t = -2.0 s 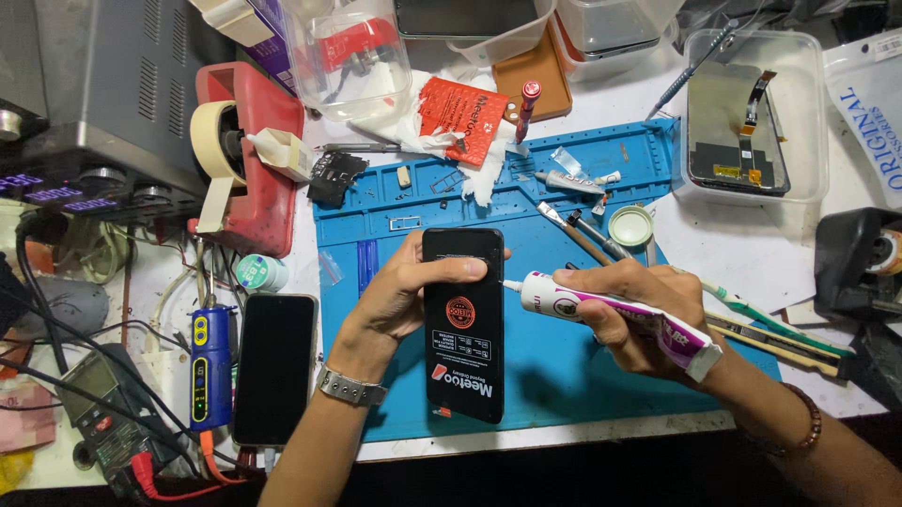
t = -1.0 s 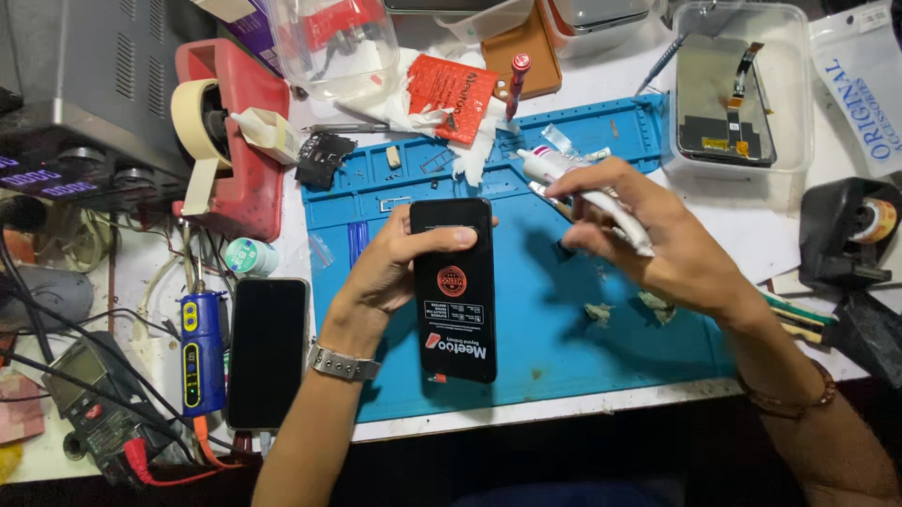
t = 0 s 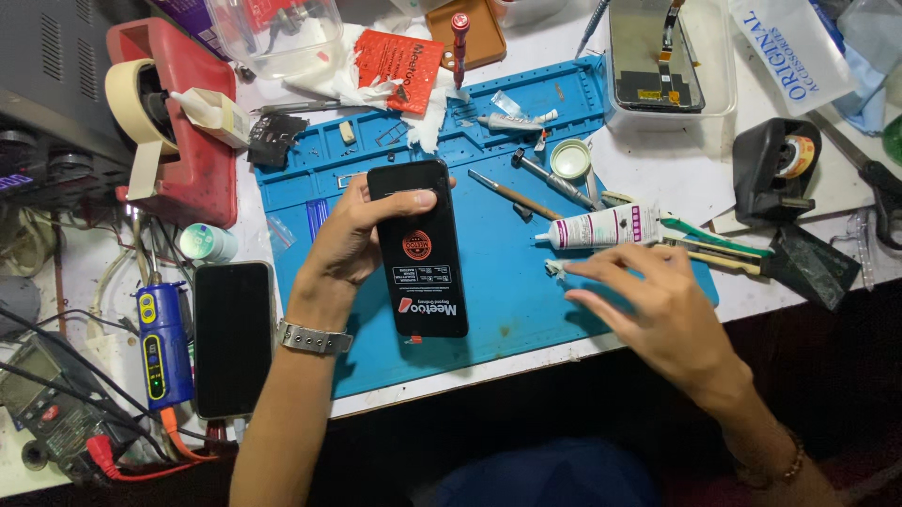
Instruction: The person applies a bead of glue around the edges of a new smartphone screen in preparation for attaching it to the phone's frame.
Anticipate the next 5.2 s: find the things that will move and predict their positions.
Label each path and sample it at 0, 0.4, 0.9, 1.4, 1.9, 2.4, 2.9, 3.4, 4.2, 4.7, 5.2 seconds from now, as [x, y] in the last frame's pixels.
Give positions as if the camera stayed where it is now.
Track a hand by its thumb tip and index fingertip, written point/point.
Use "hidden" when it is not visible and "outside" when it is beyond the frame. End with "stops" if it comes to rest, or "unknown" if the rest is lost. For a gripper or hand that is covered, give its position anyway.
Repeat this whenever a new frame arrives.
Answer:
black smartphone with Meetoo screen film: [417, 249] [433, 260] [443, 262] [448, 252] [450, 248] [456, 258] [458, 272] [456, 274] [459, 273] stops
small crumpled tissue wad: [555, 268] [528, 257] [478, 237] [483, 229] [482, 218] [477, 173] [530, 211] [526, 226] [496, 238] [489, 219] [491, 213]
left hand: [431, 201]/[447, 183] [445, 208]/[449, 200] [453, 213]/[475, 198] [456, 208]/[477, 194] [462, 206]/[476, 191] [477, 225]/[471, 222] [462, 221]/[487, 204] [459, 220]/[481, 201] [466, 222]/[489, 204] [473, 224]/[491, 212] [474, 222]/[494, 207]
right hand: [575, 302]/[574, 268] [537, 262]/[531, 258] [488, 252]/[485, 237] [485, 255]/[487, 232] [493, 244]/[489, 220] [487, 195]/[482, 174] [553, 212]/[539, 208] [533, 244]/[530, 209] [503, 248]/[508, 233] [499, 232]/[501, 217] [499, 226]/[500, 215]

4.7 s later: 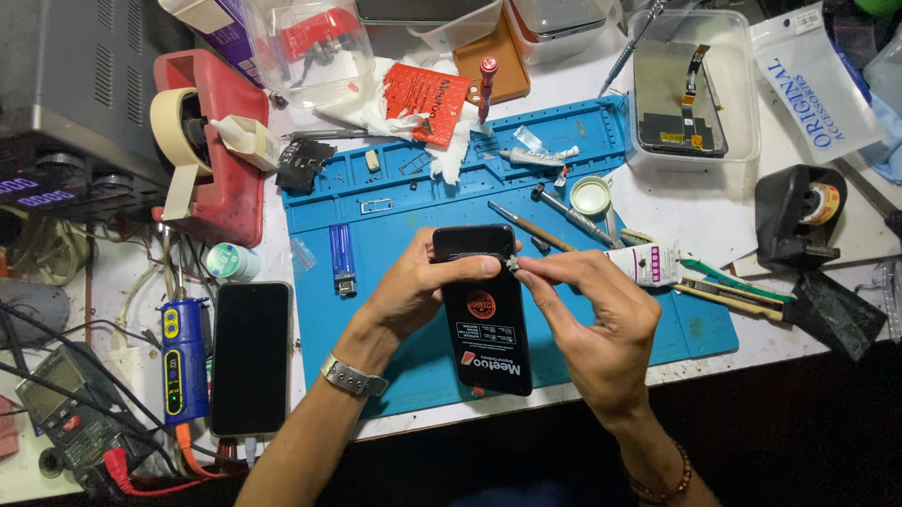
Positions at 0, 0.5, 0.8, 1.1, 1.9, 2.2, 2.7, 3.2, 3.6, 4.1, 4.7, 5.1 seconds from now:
black smartphone with Meetoo screen film: [482, 310] [484, 307] [488, 309] [485, 302] [487, 290] [485, 290] [490, 292] [489, 294] [492, 294] [497, 299] stops
small crumpled tissue wad: [512, 263] [513, 259] [521, 253] [541, 225] [504, 227] [504, 247] [510, 226] [511, 229] [514, 228] [541, 246] [526, 250] [531, 246]
left hand: [495, 266]/[512, 252] [495, 262]/[515, 246] [502, 272]/[514, 261] [498, 252]/[511, 238] [506, 273]/[502, 232] [507, 271]/[501, 229] [508, 274]/[504, 238] [508, 273]/[506, 238] [509, 275]/[506, 245] [515, 283]/[513, 249] [519, 279]/[518, 250] [520, 280]/[520, 251]
right hand: [520, 275]/[523, 261] [521, 270]/[523, 260] [526, 265]/[528, 252] [544, 224]/[542, 214] [514, 232]/[511, 229] [516, 248]/[512, 246] [518, 233]/[514, 233] [519, 230]/[516, 230] [525, 233]/[521, 233] [550, 248]/[549, 243] [531, 247]/[531, 250] [536, 246]/[539, 249]

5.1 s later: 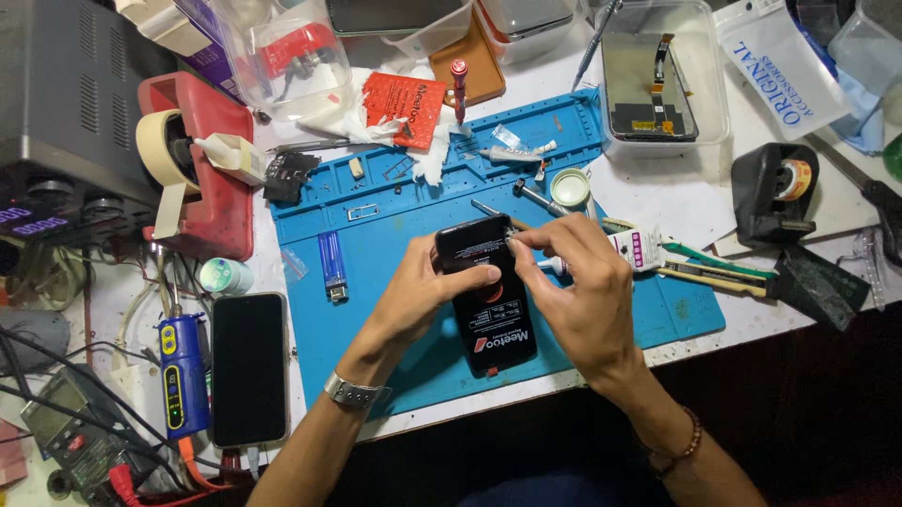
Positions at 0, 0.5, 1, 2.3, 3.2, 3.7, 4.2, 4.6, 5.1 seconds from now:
black smartphone with Meetoo screen film: [486, 294] [490, 299] [476, 272] [460, 253] [467, 248] [465, 241] [464, 241] [464, 240] [453, 227]
small crumpled tissue wad: [510, 237] [520, 195] [494, 232] [494, 232] [494, 232] hidden hidden hidden hidden
left hand: [503, 271]/[502, 243] [507, 282]/[503, 251] [470, 250]/[471, 204] [470, 278]/[476, 253] [485, 274]/[487, 248] [484, 265]/[486, 243] [484, 264]/[479, 249] [486, 256]/[486, 238] [491, 243]/[481, 224]
right hand: [515, 236]/[517, 239] [525, 201]/[525, 200] [571, 254]/[556, 230] [528, 306]/[499, 268] [523, 285]/[510, 265] [528, 280]/[512, 260] [526, 276]/[512, 258] [538, 265]/[528, 247] [507, 251]/[503, 236]

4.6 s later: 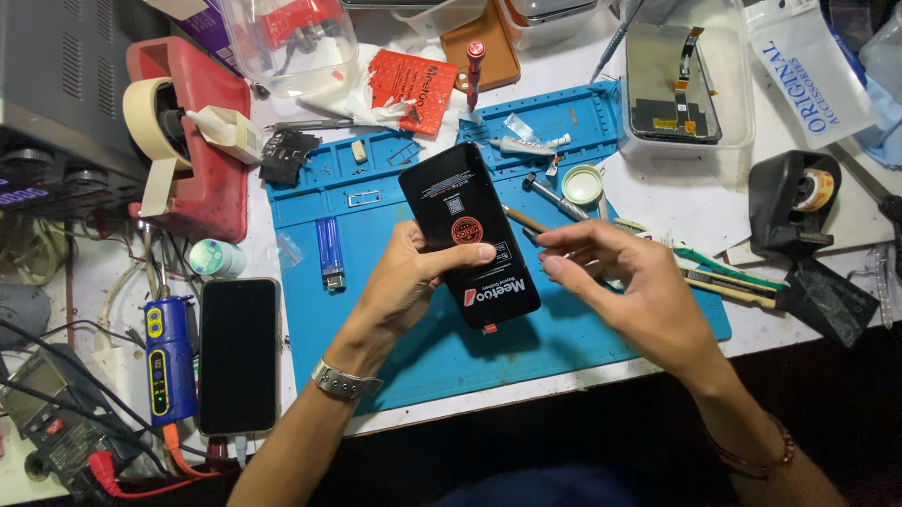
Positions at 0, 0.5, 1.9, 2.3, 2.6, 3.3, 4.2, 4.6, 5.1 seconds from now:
black smartphone with Meetoo screen film: [469, 237] [459, 222] [449, 217] [450, 225] [450, 229] [461, 235] [482, 258] [476, 255] [428, 213]
left hand: [493, 254]/[493, 235] [499, 241]/[488, 220] [484, 231]/[472, 212] [487, 238]/[474, 217] [489, 242]/[475, 223] [489, 249]/[483, 220] [493, 278]/[497, 252] [487, 276]/[491, 255] [442, 230]/[439, 202]
right hand: [547, 266]/[537, 247] [515, 251]/[511, 234] [530, 243]/[533, 198] [530, 248]/[523, 245] [514, 251]/[520, 252] [536, 257]/[532, 256] [539, 279]/[549, 281] [541, 257]/[552, 251] [552, 285]/[555, 271]

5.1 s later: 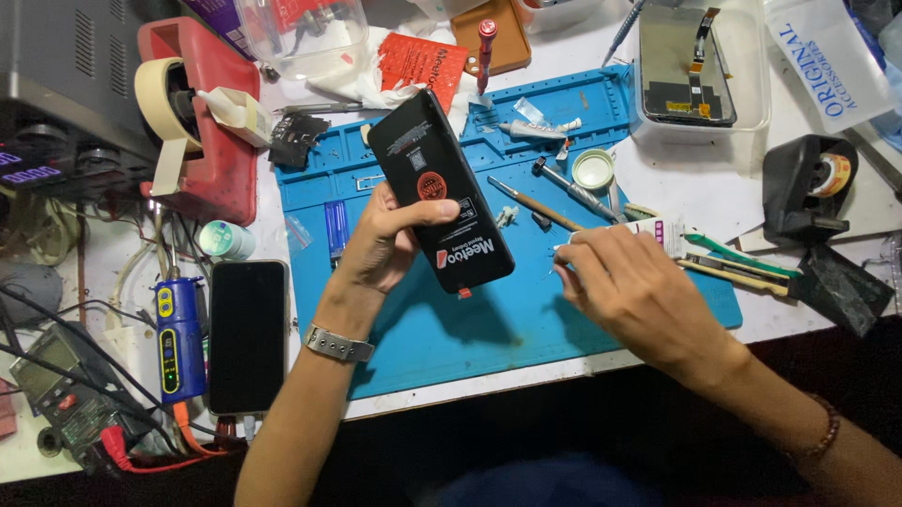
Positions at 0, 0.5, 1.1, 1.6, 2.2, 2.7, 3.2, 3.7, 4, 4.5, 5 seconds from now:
black smartphone with Meetoo screen film: [440, 192] [431, 190] [438, 191] [460, 208] [459, 208] [461, 207] [464, 208] stops
white and magenta glue tube: [643, 234] [643, 234] [643, 234] [637, 249] [656, 191] [633, 247] [619, 263] stops
left hand: [454, 209]/[451, 181] [449, 206]/[444, 177] [455, 213]/[449, 184] [472, 226]/[472, 190] [470, 229]/[474, 195] [482, 228]/[480, 197] [486, 229]/[481, 208] stops
right hand: [563, 267]/[567, 252] [595, 329]/[575, 314] [604, 306]/[632, 303] [608, 290]/[631, 235] [618, 235]/[607, 206] [626, 255]/[592, 228] [598, 255]/[584, 241] [599, 257]/[593, 243] stops

